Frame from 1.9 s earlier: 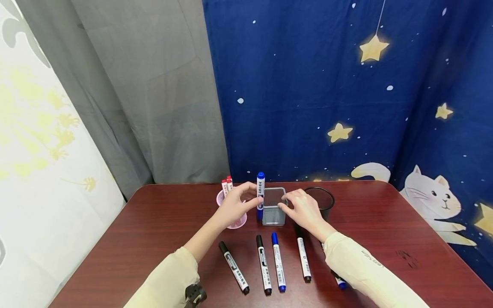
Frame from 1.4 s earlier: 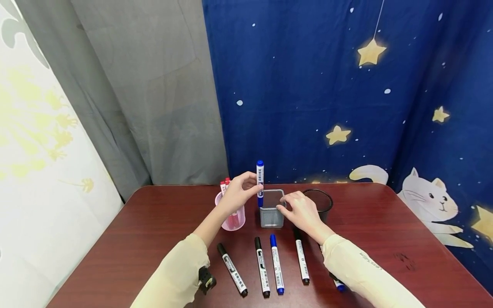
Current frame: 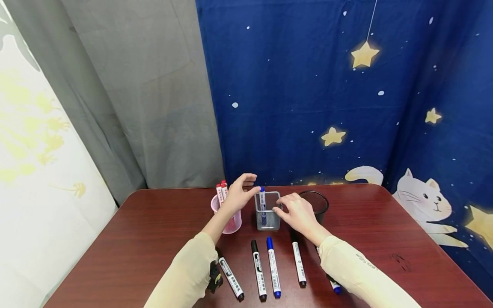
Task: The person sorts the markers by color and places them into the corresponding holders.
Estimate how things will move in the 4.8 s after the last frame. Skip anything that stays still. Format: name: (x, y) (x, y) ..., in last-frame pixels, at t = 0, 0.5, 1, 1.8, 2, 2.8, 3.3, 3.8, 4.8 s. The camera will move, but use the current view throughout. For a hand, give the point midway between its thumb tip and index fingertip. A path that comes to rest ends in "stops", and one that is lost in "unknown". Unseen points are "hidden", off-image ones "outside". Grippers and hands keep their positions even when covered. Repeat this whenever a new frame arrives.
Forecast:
left hand: (254, 183) (247, 201) (254, 231) (272, 274) (274, 278) (272, 281) (271, 281) (270, 281) (268, 284)

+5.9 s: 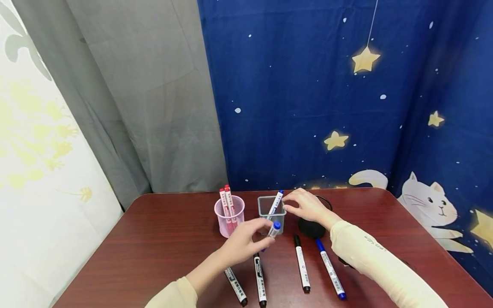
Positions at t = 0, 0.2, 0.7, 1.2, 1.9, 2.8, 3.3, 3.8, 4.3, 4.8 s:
blue-capped white marker: (271, 235) (268, 225) (263, 203) (262, 190) (261, 189) (276, 212) stops
left hand: (271, 237) (268, 223) (261, 198) (260, 184) (259, 183) (265, 206) (292, 244) (312, 281) (325, 294) (331, 293)

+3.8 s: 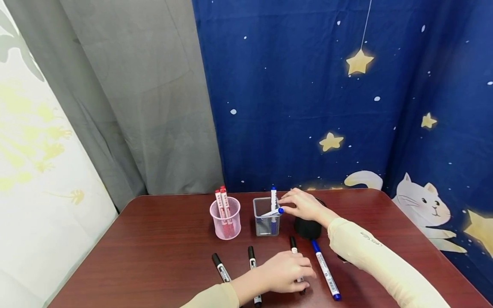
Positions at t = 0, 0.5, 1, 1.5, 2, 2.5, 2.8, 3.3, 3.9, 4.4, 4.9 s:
blue-capped white marker: (326, 269) (326, 269) (325, 269) (322, 269) (318, 270) (314, 275) (317, 280) (303, 276) (284, 246) (266, 215) (258, 196)
left hand: (308, 282) (320, 295) (326, 294) (324, 292) (319, 291) (317, 293) (323, 299) (306, 282) (287, 242) (265, 205) (256, 184)

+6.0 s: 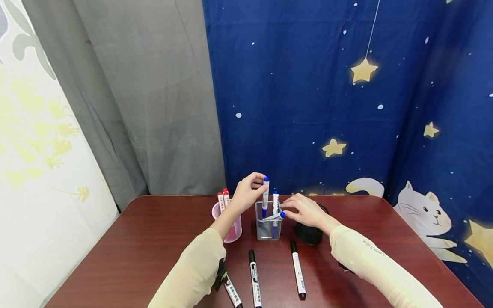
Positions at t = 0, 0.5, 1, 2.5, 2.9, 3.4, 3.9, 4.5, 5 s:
blue-capped white marker: (265, 198) (267, 211) stops
black-capped white marker: (229, 284) (229, 284) (229, 284) (228, 283) (228, 284) (224, 289) (228, 280) (261, 256) (287, 239)
left hand: (262, 183) (255, 181) (252, 212) (223, 290) (223, 287) (217, 288) (221, 282) (257, 260) (284, 241)
right hand: (278, 211) (277, 212) (277, 211) (316, 212) (317, 214) stops

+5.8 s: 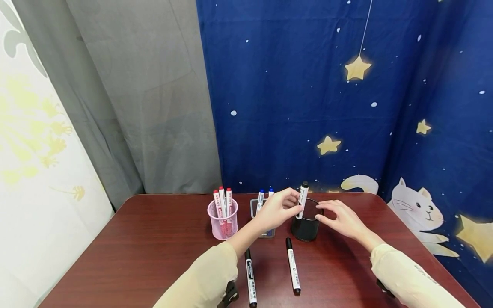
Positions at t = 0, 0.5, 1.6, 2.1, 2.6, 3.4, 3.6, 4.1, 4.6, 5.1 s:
black-capped white marker: (301, 204) (304, 193) (303, 211) stops
black-capped white marker: (250, 278) (250, 278) (250, 278) (250, 278) (250, 278) (250, 277) (251, 278) (245, 281) (252, 284) (267, 279)
left hand: (298, 205) (301, 193) (296, 188) (275, 211) (254, 264) (246, 282) (247, 281) (244, 282) (246, 283) (263, 284)

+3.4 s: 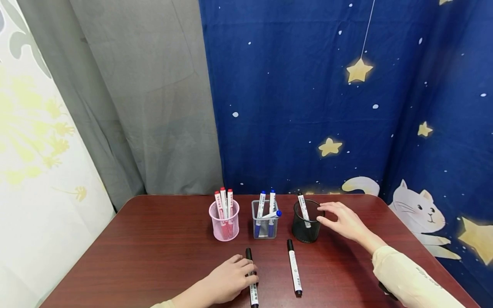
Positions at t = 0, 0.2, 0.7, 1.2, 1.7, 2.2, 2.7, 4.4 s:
black-capped white marker: (252, 279) (252, 279) (246, 282) (254, 286) (269, 281) (287, 267) (295, 246) (306, 193)
left hand: (247, 283) (248, 282) (245, 284) (247, 284) (264, 285) (282, 273) (294, 248) (305, 190)

